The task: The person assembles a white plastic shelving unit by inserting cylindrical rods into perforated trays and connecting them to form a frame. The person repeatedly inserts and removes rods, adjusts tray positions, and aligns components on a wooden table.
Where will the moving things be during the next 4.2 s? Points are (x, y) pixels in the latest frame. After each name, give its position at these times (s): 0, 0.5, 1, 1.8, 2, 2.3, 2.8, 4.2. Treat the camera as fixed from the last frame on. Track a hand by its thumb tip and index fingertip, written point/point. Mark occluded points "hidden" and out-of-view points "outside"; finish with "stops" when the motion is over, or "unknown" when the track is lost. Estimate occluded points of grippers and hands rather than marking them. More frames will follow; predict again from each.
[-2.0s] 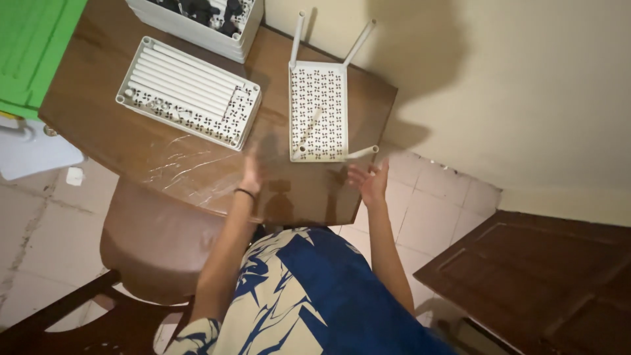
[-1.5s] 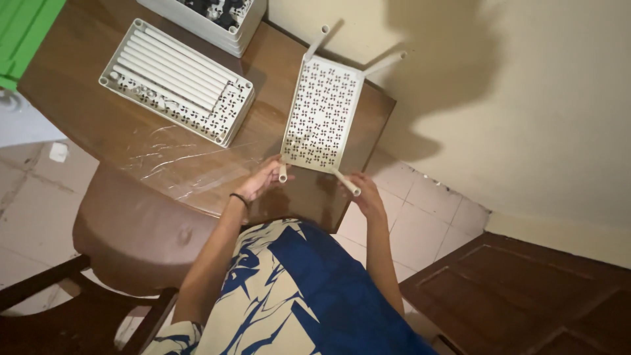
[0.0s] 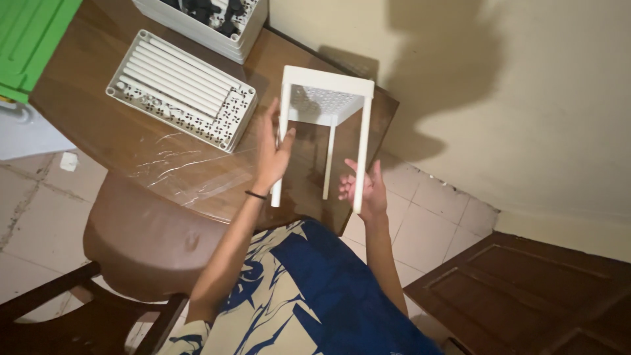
white perforated shelf tray: (325, 96) (337, 100) (323, 100) (322, 99) (324, 97) (325, 97) (322, 99) (315, 95)
white plastic rod: (281, 146) (279, 170) (278, 168) (283, 168) (287, 172) (289, 171) stops
white plastic rod: hidden hidden hidden hidden (277, 176) (280, 180) hidden (290, 179)
left hand: (292, 130)/(278, 99) (366, 102)/(366, 78) (350, 98)/(348, 74) (351, 95)/(345, 72) (350, 94)/(345, 73) (352, 93)/(348, 72) (351, 93)/(345, 71) (351, 87)/(342, 65)
right hand: (378, 164)/(346, 163) (371, 167)/(363, 185) (369, 160)/(364, 184) (371, 163)/(363, 178) (373, 170)/(365, 178) (376, 166)/(367, 182) (372, 166)/(365, 180) (369, 186)/(375, 194)

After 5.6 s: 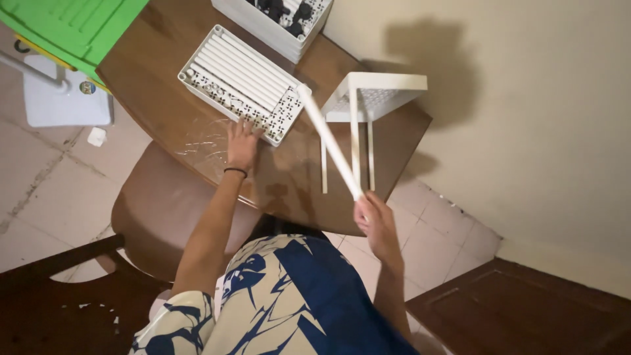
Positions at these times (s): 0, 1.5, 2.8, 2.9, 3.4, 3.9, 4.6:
white perforated shelf tray: (377, 95) (377, 95) (352, 90) (350, 87) (339, 88) (345, 82) (327, 94)
white tray of spare rods: (244, 85) (255, 156) (227, 156) stops
white plastic rod: (332, 148) (269, 134) hidden hidden hidden hidden hidden
white plastic rod: (355, 138) (355, 138) (325, 139) (326, 141) (325, 144) (325, 139) (329, 153)
white plastic rod: (371, 156) hidden (354, 155) (359, 152) (355, 151) (372, 134) (354, 134)
white plastic rod: (323, 158) (323, 158) (305, 161) (312, 161) (307, 166) (323, 154) (318, 167)
left hand: (254, 139)/(262, 129) (264, 188)/(262, 176) (334, 86)/(335, 68) (330, 88)/(329, 74) (326, 86)/(330, 69) (324, 83)/(328, 65) (338, 93)/(349, 70)
right hand: (364, 199)/(361, 214) (295, 155)/(300, 149) (338, 160)/(318, 165) (340, 161)/(323, 169) (341, 165)/(338, 186) (343, 163)/(343, 185) (351, 167)/(347, 187)

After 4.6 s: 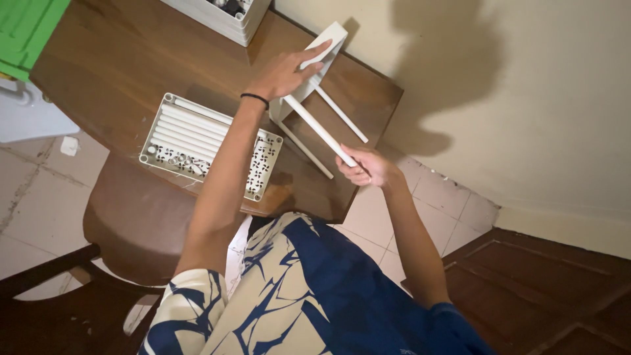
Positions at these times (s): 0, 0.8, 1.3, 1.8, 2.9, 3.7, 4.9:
white perforated shelf tray: (311, 71) (310, 67) (306, 67) (303, 67) (305, 60) (304, 58) (301, 69)
white plastic rod: (320, 131) (316, 124) (322, 126) (331, 128) (324, 118) (326, 117) (303, 130)
left hand: (322, 65)/(331, 39) (321, 61)/(330, 46) (313, 55)/(322, 42) (299, 53)/(313, 40) (311, 62)/(312, 35) (308, 57)/(310, 32) (265, 104)/(256, 91)
right hand: (344, 143)/(343, 164) (337, 146)/(344, 160) (340, 146)/(348, 150) (349, 131)/(351, 155) (342, 139)/(365, 142) (357, 131)/(367, 150) (345, 163)/(347, 159)

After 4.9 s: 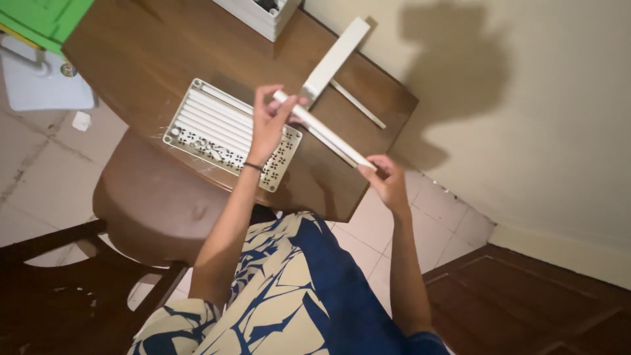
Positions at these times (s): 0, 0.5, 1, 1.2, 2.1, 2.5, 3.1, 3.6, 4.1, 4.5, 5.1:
white perforated shelf tray: (333, 65) (333, 65) (333, 65) (333, 65) (344, 54) (335, 71) (339, 89) (321, 93) (307, 93) stops
white plastic rod: (323, 131) (253, 137) (255, 129) (257, 128) hidden hidden hidden hidden hidden hidden hidden
white plastic rod: (358, 105) (358, 105) (358, 105) (358, 105) (358, 105) (365, 116) (405, 125) (375, 134) (370, 141) (372, 138) (373, 133)
white plastic rod: (330, 144) (330, 144) (330, 144) (330, 144) (330, 144) (323, 146) (358, 151) (353, 151) stops
left hand: (293, 101)/(284, 87) (226, 141)/(216, 130) (246, 159)/(249, 148) (250, 158)/(252, 149) (351, 76)/(331, 34) (324, 75)/(316, 59) (302, 89)/(299, 75) (304, 97)/(305, 76) (348, 99)/(363, 88) (353, 98)/(364, 87) (353, 98)/(363, 86)
right hand: (362, 168)/(364, 165) (289, 156)/(294, 149) (284, 145)/(289, 139) (287, 143)/(292, 137) (364, 163)/(376, 144) (383, 149)/(403, 137) (402, 148)/(402, 156) (373, 157)/(361, 163) (368, 156)/(358, 164) (368, 151)/(361, 169) (367, 149)/(360, 171)

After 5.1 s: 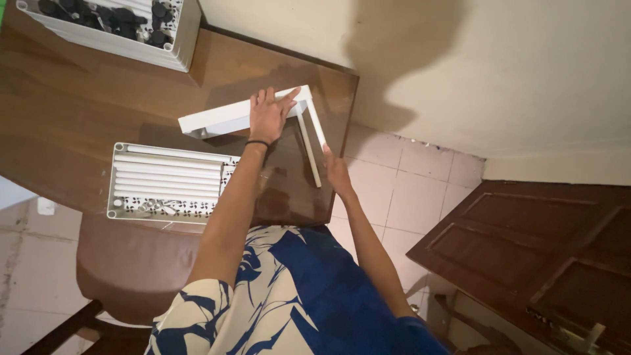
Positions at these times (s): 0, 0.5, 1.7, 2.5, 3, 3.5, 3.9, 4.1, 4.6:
right hand: (326, 146)/(328, 169) (327, 146)/(335, 160) (326, 152)/(331, 173) (339, 158)/(332, 177) (341, 165)/(341, 183) (341, 165)/(337, 186) (340, 167)/(338, 180) (340, 164)/(335, 181) (341, 166)/(341, 187)

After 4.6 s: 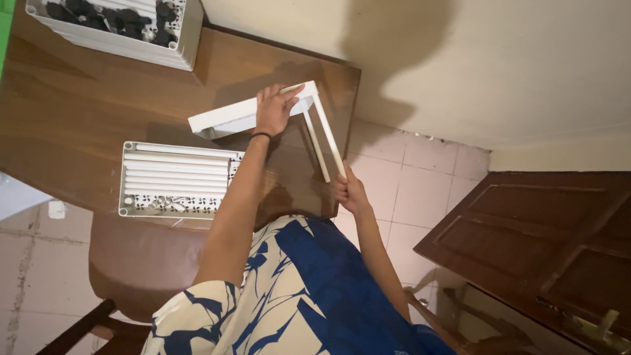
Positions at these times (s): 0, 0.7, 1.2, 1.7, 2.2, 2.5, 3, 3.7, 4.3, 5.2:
white perforated shelf tray: (250, 111) (244, 113) (240, 107) (240, 107) (240, 107) (240, 107) (240, 107) (245, 105) (237, 82) (234, 86)
white plastic rod: (330, 138) (347, 131) (318, 128) (226, 158) (206, 151) (203, 150) hidden hidden hidden hidden
white plastic rod: (317, 147) (317, 147) (317, 147) (317, 147) (317, 147) (317, 147) (317, 147) (308, 129) (327, 112) (310, 121)
left hand: (296, 99)/(302, 86) (291, 94)/(296, 79) (286, 94)/(279, 72) (188, 147)/(177, 133) (182, 202)/(179, 185) (202, 180)/(193, 160) (208, 173)/(198, 153) (234, 166)/(228, 149) (240, 160)/(238, 147) (284, 78)/(284, 49)
right hand: (348, 162)/(348, 183) (359, 171)/(357, 185) (334, 168)/(332, 174) (263, 181)/(266, 171) (232, 165)/(237, 155) (234, 161)/(240, 149) (272, 149)/(279, 140) (318, 153)/(325, 145) (332, 147)/(333, 148) (325, 145)/(324, 156)

